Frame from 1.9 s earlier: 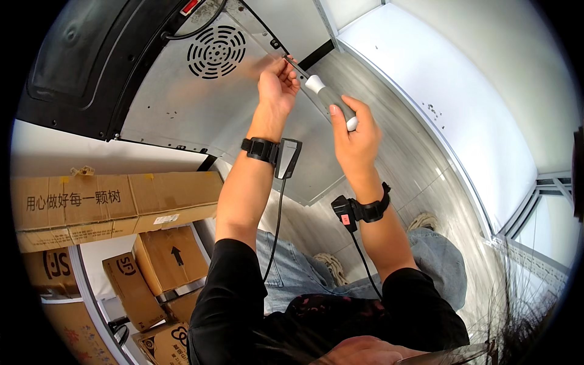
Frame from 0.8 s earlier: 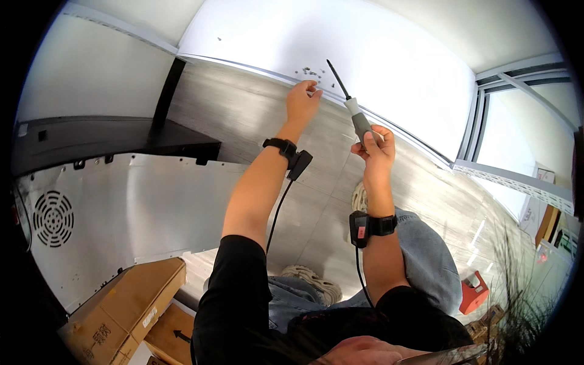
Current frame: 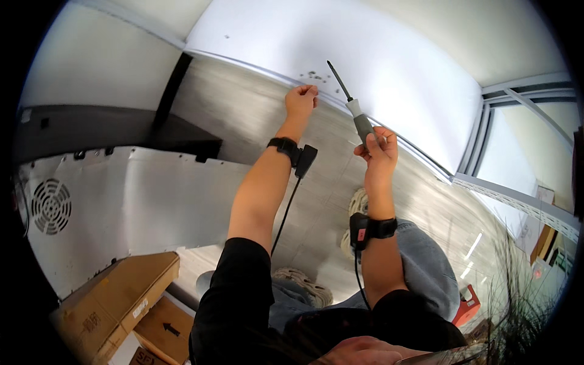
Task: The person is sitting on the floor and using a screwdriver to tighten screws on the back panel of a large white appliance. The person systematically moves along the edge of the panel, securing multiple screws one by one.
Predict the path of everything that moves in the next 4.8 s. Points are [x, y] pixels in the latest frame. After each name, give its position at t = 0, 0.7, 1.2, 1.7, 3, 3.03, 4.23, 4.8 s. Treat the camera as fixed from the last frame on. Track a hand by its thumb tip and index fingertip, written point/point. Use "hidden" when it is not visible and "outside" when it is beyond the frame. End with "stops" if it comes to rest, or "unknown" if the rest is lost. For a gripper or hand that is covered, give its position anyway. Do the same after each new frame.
gray and white screwdriver: [356, 110] [197, 190] [170, 220] [195, 187] [185, 167] [184, 167] [177, 163] [169, 170]
small metal screw: hidden [145, 188] [141, 202] [163, 152] [150, 128] stops
left hand: [313, 88]/[313, 90] [141, 191]/[145, 189] [136, 205]/[141, 202] [157, 153]/[165, 151] [151, 132]/[157, 128] stops
right hand: [369, 134]/[373, 130] [232, 192]/[222, 182] [203, 221]/[190, 216] [228, 200]/[221, 182] [210, 188]/[206, 171] [210, 187]/[207, 170] [199, 185]/[217, 152] [188, 190]/[209, 153]

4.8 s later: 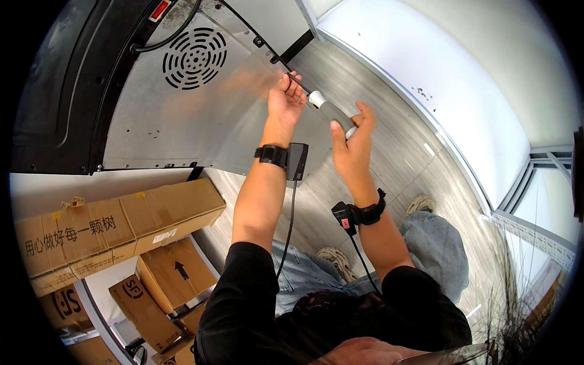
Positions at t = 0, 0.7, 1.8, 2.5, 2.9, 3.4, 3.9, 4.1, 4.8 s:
gray and white screwdriver: [321, 103] [323, 104] [392, 108] [448, 151] [451, 154] [406, 140] [372, 162] [356, 166] [275, 210]
small metal screw: hidden hidden hidden hidden hidden hidden [325, 109] [307, 121] [231, 182]
left hand: [285, 76]/[293, 74] [285, 76]/[293, 73] [330, 85]/[332, 82] [416, 97]/[412, 91] [414, 92]/[410, 92] [365, 96]/[367, 93] [321, 110]/[326, 108] [303, 122]/[308, 121] [224, 181]/[230, 178]
right hand: [333, 124]/[359, 105] [338, 117]/[355, 109] [408, 130]/[398, 128] [452, 168]/[449, 164] [454, 171]/[452, 168] [418, 159]/[419, 151] [393, 185]/[391, 172] [381, 185]/[379, 174] [305, 218]/[295, 207]

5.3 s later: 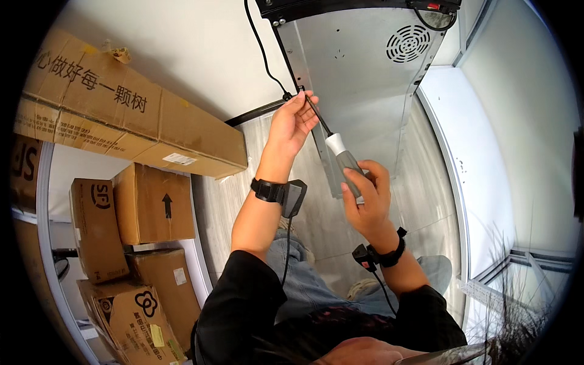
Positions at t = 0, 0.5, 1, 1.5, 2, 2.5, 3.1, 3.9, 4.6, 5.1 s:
gray and white screwdriver: [337, 146] [325, 141] [323, 137] [326, 137] [328, 133] [326, 135] [325, 136] [325, 132] [321, 133] [331, 130]
small metal screw: [303, 90] [299, 80] [301, 78] stops
left hand: [301, 94]/[310, 94] [296, 85]/[306, 81] stops
right hand: [347, 184]/[348, 171] [332, 182]/[332, 170] [329, 176]/[330, 163] [329, 175]/[358, 154] [327, 175]/[359, 153] [328, 174]/[359, 152] [323, 175]/[357, 150] [325, 173]/[352, 147] [321, 175]/[353, 144] [324, 171]/[358, 140]

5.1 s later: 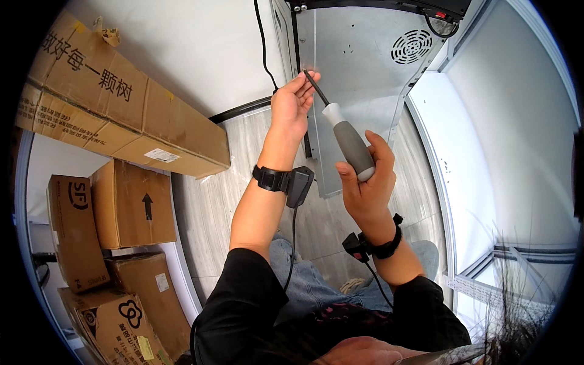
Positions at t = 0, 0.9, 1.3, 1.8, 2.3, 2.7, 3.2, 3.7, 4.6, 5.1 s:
gray and white screwdriver: [339, 124] [352, 134] [424, 168] [468, 197] [467, 219] [461, 212] [442, 183] [393, 181] [349, 169] [336, 154]
small metal screw: hidden hidden hidden hidden hidden hidden [417, 145] [355, 133] [313, 130] [304, 100]
left hand: [300, 75]/[310, 74] [300, 74]/[307, 71] [326, 102]/[328, 99] [429, 171]/[428, 168] [439, 181]/[435, 177] [434, 178]/[432, 177] [415, 142]/[415, 143] [351, 130]/[356, 133] [309, 127]/[316, 130] [302, 102]/[309, 103]
right hand: [332, 167]/[366, 136] [362, 170]/[379, 152] [432, 194]/[434, 186] [465, 216]/[464, 209] [464, 235]/[465, 228] [460, 226]/[459, 223] [445, 200]/[444, 195] [402, 199]/[400, 191] [358, 191]/[365, 177] [345, 186]/[354, 168]

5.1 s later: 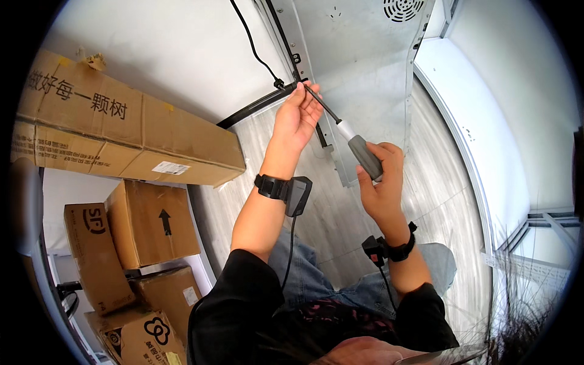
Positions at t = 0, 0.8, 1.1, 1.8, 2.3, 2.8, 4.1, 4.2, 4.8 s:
gray and white screwdriver: [348, 132] [336, 127] [337, 123] [339, 121] [338, 122] [337, 120] [340, 121] stops
left hand: [300, 85]/[309, 85] [304, 77]/[311, 72] [304, 79]/[312, 75] [310, 92]/[314, 79] [316, 85]/[324, 80] [317, 83]/[327, 80] [314, 80]/[328, 83] [314, 80]/[328, 83] [316, 82]/[330, 92]
right hand: [364, 168]/[371, 145] [347, 162]/[355, 139] [349, 157]/[356, 137] [352, 157]/[366, 133] [352, 153]/[373, 131] [350, 159]/[376, 134] [348, 159]/[381, 136] [349, 157]/[384, 135] [354, 157]/[376, 136]

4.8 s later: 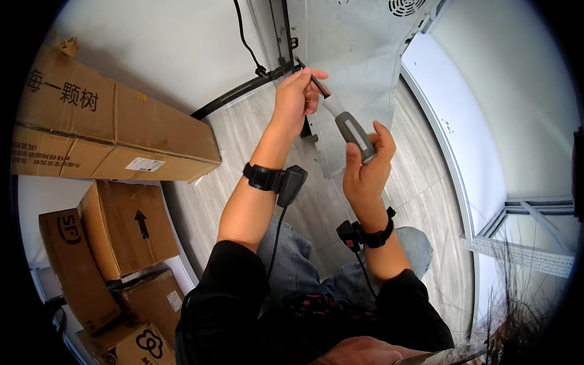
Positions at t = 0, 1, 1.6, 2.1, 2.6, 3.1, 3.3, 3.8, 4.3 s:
right hand: [348, 148]/[370, 127] [343, 148]/[378, 125] [348, 148]/[378, 126] [341, 148]/[373, 125] [350, 145]/[380, 124] [349, 146]/[378, 122] [351, 144]/[372, 124] [360, 139]/[381, 120] [365, 146]/[370, 135]

